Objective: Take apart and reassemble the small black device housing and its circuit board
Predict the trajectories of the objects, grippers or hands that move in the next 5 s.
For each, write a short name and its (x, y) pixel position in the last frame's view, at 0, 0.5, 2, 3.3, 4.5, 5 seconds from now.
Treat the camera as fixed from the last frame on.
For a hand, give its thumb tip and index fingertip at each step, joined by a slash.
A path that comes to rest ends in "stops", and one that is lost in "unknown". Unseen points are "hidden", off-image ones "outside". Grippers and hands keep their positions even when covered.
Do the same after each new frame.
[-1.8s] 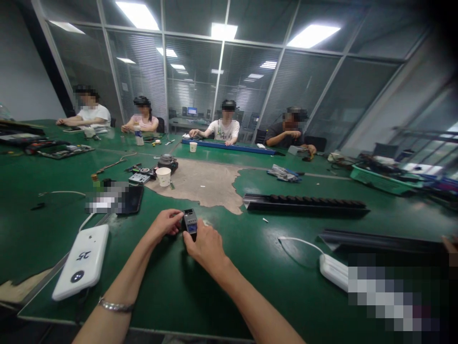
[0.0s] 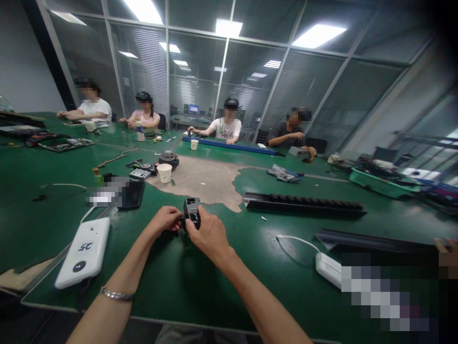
small black device housing: (192, 212) (189, 218) (211, 215) (190, 217) (210, 218) (214, 211)
right hand: (191, 221)/(198, 213) (186, 228)/(198, 213) (210, 223)/(215, 211) (189, 224)/(197, 211) (211, 229)/(217, 212) (215, 216)/(218, 207)

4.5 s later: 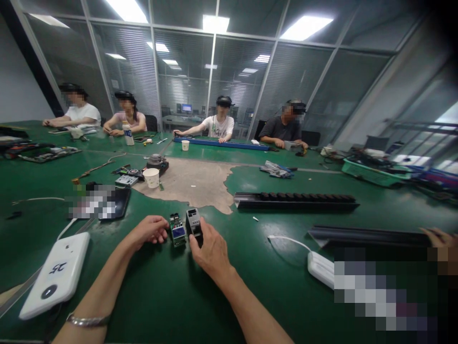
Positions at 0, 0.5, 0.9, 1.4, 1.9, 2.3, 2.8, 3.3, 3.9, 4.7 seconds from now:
small black device housing: (194, 225) (197, 217) (176, 222) (173, 226) (174, 226) (176, 218) (196, 223) (196, 222) (182, 219) (176, 226)
small circuit board with blue display: (177, 230) (177, 231) (172, 239) (176, 233) stops
right hand: (195, 237)/(202, 218) (198, 223)/(203, 212) (175, 228)/(183, 220) (171, 240)/(183, 221) (169, 235)/(182, 221) (174, 226)/(187, 212) (194, 231)/(205, 216) (195, 236)/(206, 214) (183, 229)/(191, 213) (171, 245)/(184, 217)

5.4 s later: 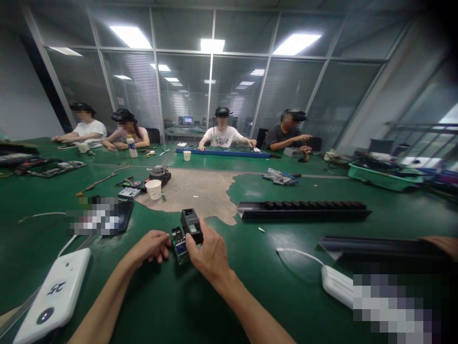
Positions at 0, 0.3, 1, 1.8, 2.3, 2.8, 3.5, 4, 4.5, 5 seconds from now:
small black device housing: (191, 226) (195, 234) (190, 235) (177, 237) (174, 245) (174, 240) (198, 235) (199, 238) (195, 235) (178, 232)
right hand: (191, 236)/(202, 217) (197, 244)/(206, 235) (192, 249)/(199, 230) (173, 252)/(183, 232) (169, 261)/(186, 232) (170, 254)/(186, 233) (198, 243)/(206, 234) (197, 252)/(210, 228) (194, 246)/(204, 227) (175, 241)/(187, 223)

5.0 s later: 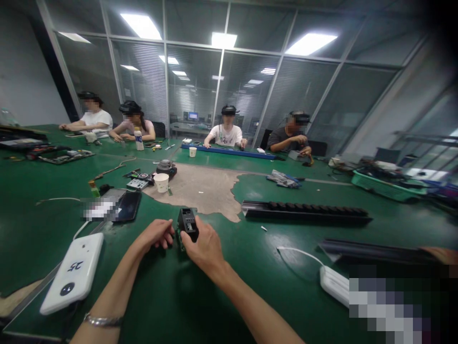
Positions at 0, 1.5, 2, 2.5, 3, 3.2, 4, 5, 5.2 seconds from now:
small black device housing: (188, 224) (192, 220) (206, 224) (205, 229) (196, 221) (189, 224) (185, 231) (203, 225) (204, 230)
right hand: (186, 232)/(196, 216) (191, 232)/(199, 216) (206, 232)/(213, 220) (204, 242)/(213, 220) (196, 233)/(206, 213) (188, 236)/(197, 214) (183, 245)/(191, 229) (203, 234)/(207, 223) (204, 241)/(211, 226)

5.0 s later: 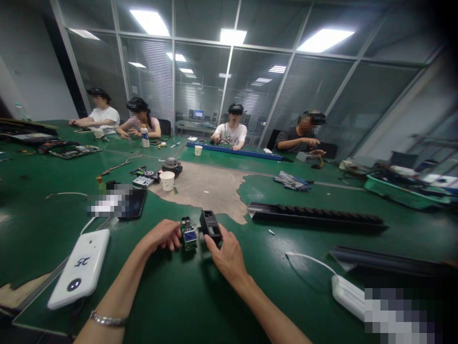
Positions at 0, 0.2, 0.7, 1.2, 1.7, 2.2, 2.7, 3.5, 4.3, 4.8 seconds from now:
small black device housing: (210, 226) (212, 232) (210, 231) (212, 228) (193, 224) (189, 226) (190, 232) (206, 220) (209, 232) (198, 224)
right hand: (210, 236)/(215, 225) (211, 243)/(219, 228) (211, 244)/(218, 225) (213, 235)/(214, 225) (191, 234)/(202, 219) (186, 235)/(199, 217) (186, 243)/(200, 223) (205, 230)/(212, 219) (209, 243)/(219, 226) (197, 230)/(202, 225)

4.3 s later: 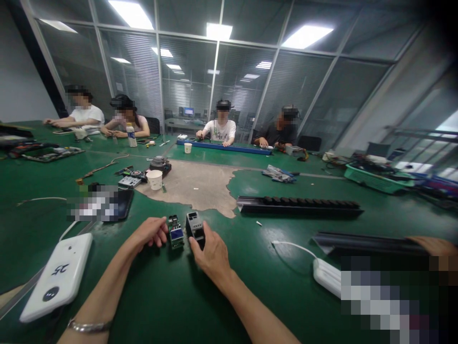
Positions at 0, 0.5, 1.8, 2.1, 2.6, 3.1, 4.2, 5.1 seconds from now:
small black device housing: (195, 227) (183, 221) (179, 220) (194, 222) (195, 227) (189, 220) (174, 230) (195, 226)
right hand: (195, 239)/(206, 222) (181, 226)/(187, 221) (175, 229)/(185, 219) (192, 230)/(201, 218) (193, 240)/(206, 220) (189, 229)/(194, 220) (173, 244)/(185, 224) (195, 236)/(203, 222)

